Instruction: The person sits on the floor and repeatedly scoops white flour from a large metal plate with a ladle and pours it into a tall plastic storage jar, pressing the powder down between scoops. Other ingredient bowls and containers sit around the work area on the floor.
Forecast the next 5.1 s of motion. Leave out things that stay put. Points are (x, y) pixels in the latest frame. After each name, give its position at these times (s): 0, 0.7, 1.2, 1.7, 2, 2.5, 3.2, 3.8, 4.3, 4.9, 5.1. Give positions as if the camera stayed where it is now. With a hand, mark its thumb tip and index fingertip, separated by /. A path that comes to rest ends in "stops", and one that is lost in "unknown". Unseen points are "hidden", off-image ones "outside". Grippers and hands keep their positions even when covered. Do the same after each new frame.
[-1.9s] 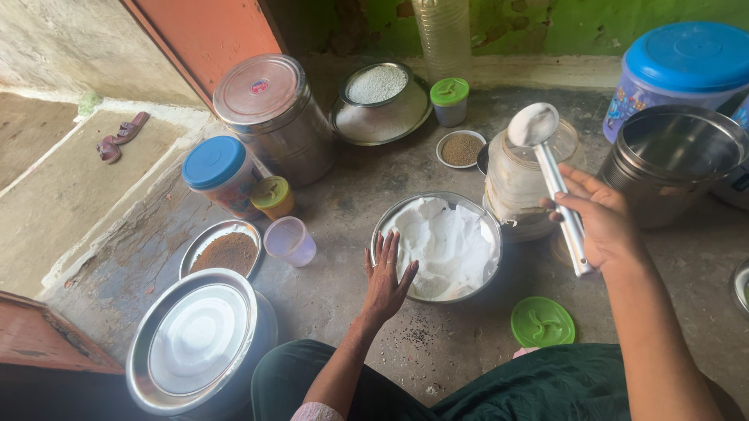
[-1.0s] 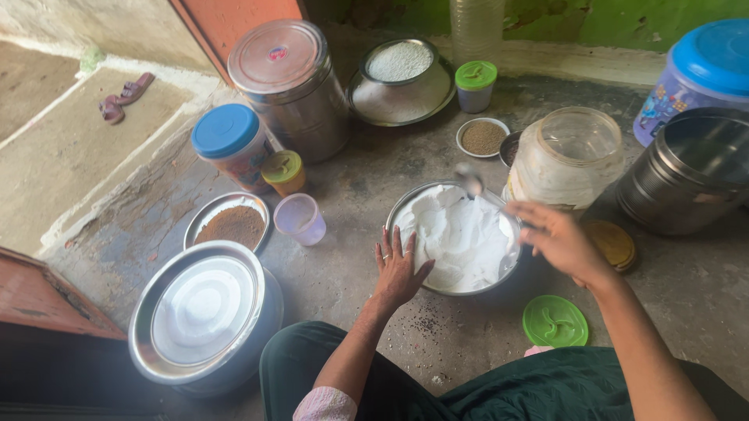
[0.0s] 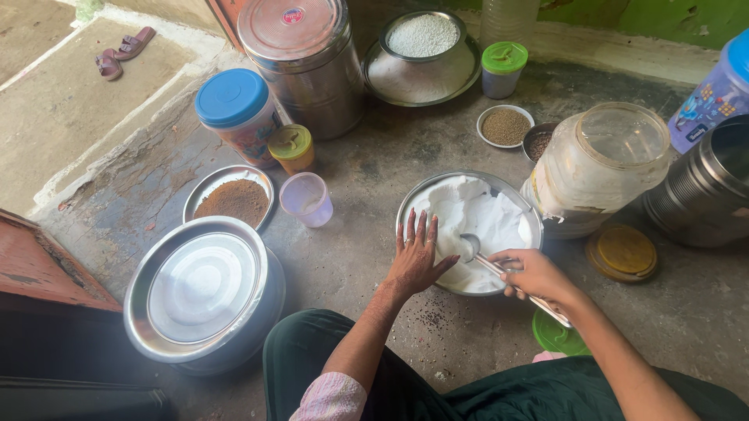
long-handled steel ladle: (501, 274) (522, 254) (603, 194) (644, 164) (636, 170) (524, 215) (480, 235) (492, 254) (509, 266) (562, 210) (598, 183)
left hand: (456, 259)/(431, 218) (449, 247)/(426, 213) (452, 246)/(434, 211) (452, 244)/(434, 210) (452, 247)/(433, 213) (451, 247)/(427, 217) (447, 252)/(416, 230) (445, 259)/(422, 232) (447, 258)/(424, 226) (450, 256)/(425, 220) (451, 256)/(428, 219)
right hand: (504, 277)/(490, 260) (527, 259)/(515, 240) (621, 212)/(611, 183) (649, 204)/(645, 178) (636, 198)/(648, 164) (538, 231)/(528, 195) (505, 251)/(477, 233) (505, 261)/(493, 248) (517, 271)/(503, 260) (578, 225)/(564, 202) (608, 205)/(600, 177)

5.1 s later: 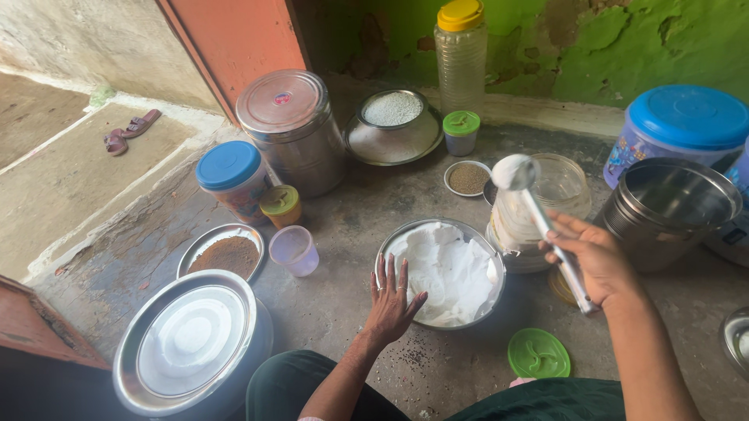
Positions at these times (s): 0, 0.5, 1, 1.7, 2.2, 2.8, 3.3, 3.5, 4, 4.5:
long-handled steel ladle: (540, 220) (574, 197) (520, 232) (476, 252) (470, 274) (479, 295) (507, 251) (535, 228) (579, 206) (544, 219)
right hand: (549, 238)/(541, 215) (573, 227)/(576, 205) (531, 250)/(526, 227) (487, 262)/(478, 246) (480, 283)/(472, 272) (483, 298)/(475, 291) (522, 261)/(511, 243) (550, 243)/(537, 221) (577, 232)/(584, 208) (547, 236)/(545, 212)

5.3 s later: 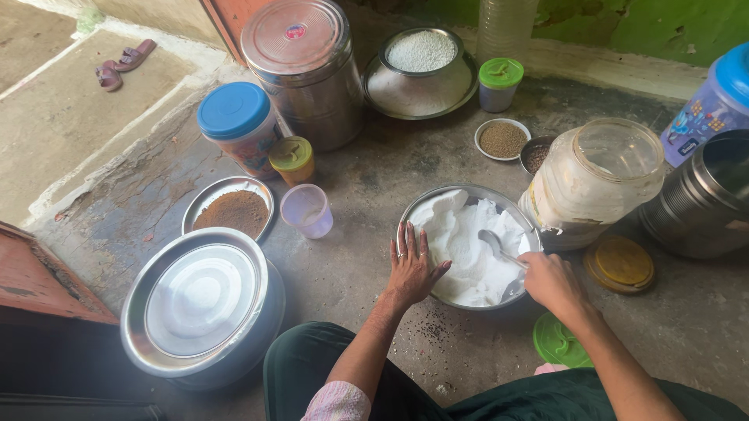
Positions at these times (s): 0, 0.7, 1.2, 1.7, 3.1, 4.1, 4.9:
long-handled steel ladle: (520, 263) (504, 281) (527, 255) (604, 206) (521, 245) (492, 280) (537, 244)
right hand: (532, 269)/(520, 257) (511, 284)/(502, 277) (538, 259)/(524, 248) (619, 219)/(609, 199) (530, 260)/(525, 242) (498, 285)/(487, 272) (551, 254)/(533, 234)

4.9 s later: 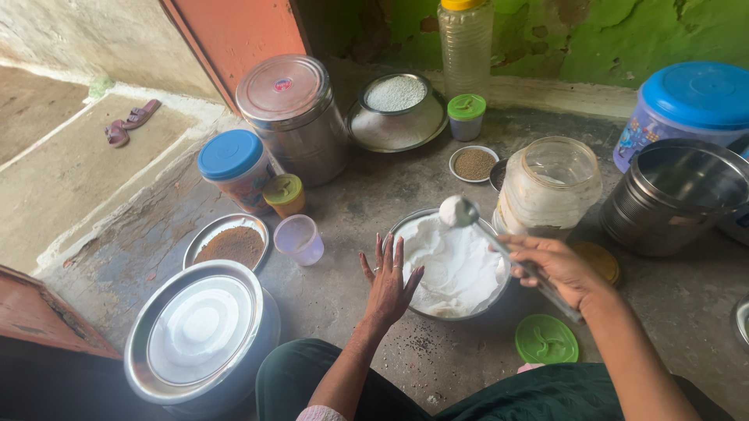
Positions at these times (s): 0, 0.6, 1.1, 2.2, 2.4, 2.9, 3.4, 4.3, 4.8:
long-handled steel ladle: (501, 249) (578, 201) (573, 198) (455, 248) (456, 262) (478, 292) (488, 274) (593, 192) (565, 187)
left hand: (421, 270)/(397, 240) (421, 271)/(400, 241) (422, 272)/(400, 241) (422, 264)/(399, 245) (423, 265)/(399, 245) (420, 274)/(402, 249) (419, 283)/(404, 254) (422, 278)/(407, 249) (422, 275)/(404, 246)
right hand: (513, 257)/(497, 241) (581, 218)/(580, 191) (573, 216)/(575, 186) (465, 260)/(456, 250) (465, 270)/(455, 262) (486, 298)/(474, 286) (496, 279)/(484, 266) (595, 211)/(597, 182) (569, 211)/(568, 182)

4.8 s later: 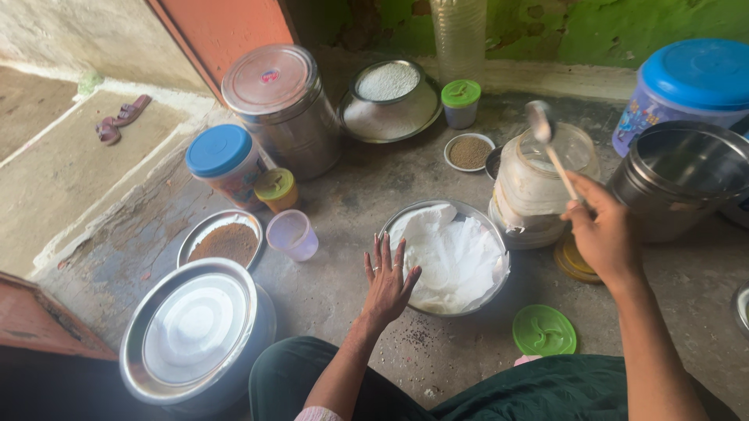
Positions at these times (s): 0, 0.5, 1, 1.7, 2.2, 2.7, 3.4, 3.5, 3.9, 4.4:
long-handled steel ladle: (563, 177) (490, 256) (483, 269) (479, 285) (488, 255) (564, 190) (547, 192) (526, 200) (471, 255) (440, 248)
left hand: (419, 269)/(400, 240) (420, 269)/(399, 244) (419, 263)/(397, 240) (420, 269)/(393, 246) (418, 270)/(400, 243) (419, 273)/(401, 241) (419, 271)/(397, 239) (418, 271)/(394, 239) (417, 268)/(386, 245) (421, 256)/(388, 239)
right hand: (568, 201)/(567, 171) (509, 267)/(491, 252) (495, 277)/(482, 263) (485, 289)/(475, 275) (504, 264)/(488, 248) (574, 212)/(570, 183) (553, 216)/(554, 181) (539, 224)/(537, 192) (485, 268)/(471, 246) (458, 263)/(442, 246)

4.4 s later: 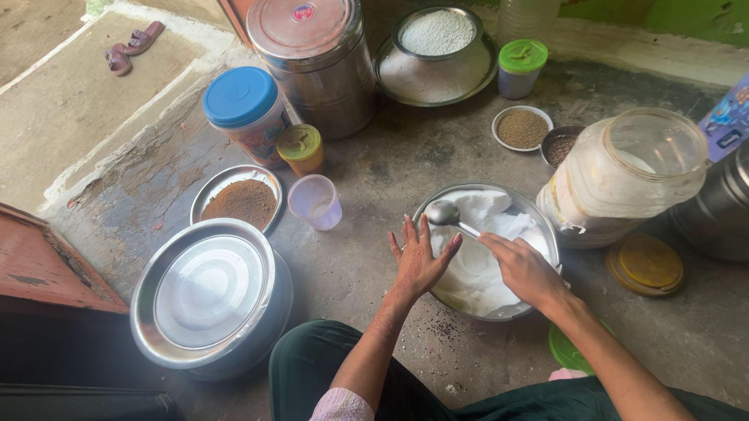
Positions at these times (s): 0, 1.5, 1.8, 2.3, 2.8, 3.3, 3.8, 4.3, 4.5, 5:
long-handled steel ladle: (482, 237) (541, 267) (581, 244) (677, 206) (635, 191) (538, 244) (533, 247) (505, 281) (505, 287) (551, 242)
left hand: (459, 244)/(421, 218) (460, 270)/(437, 230) (463, 268)/(443, 224) (469, 265)/(449, 222) (464, 263)/(442, 225) (456, 262)/(430, 233) (458, 261)/(431, 230) (454, 257)/(432, 229) (453, 254)/(431, 228) (454, 257)/(434, 221)
right hand: (500, 257)/(484, 236) (548, 279)/(538, 259) (591, 260)/(579, 230) (669, 224)/(680, 190) (638, 225)/(651, 189) (548, 261)/(535, 236) (549, 265)/(536, 243) (508, 291)/(498, 274) (508, 290)/(497, 277) (567, 255)/(552, 233)

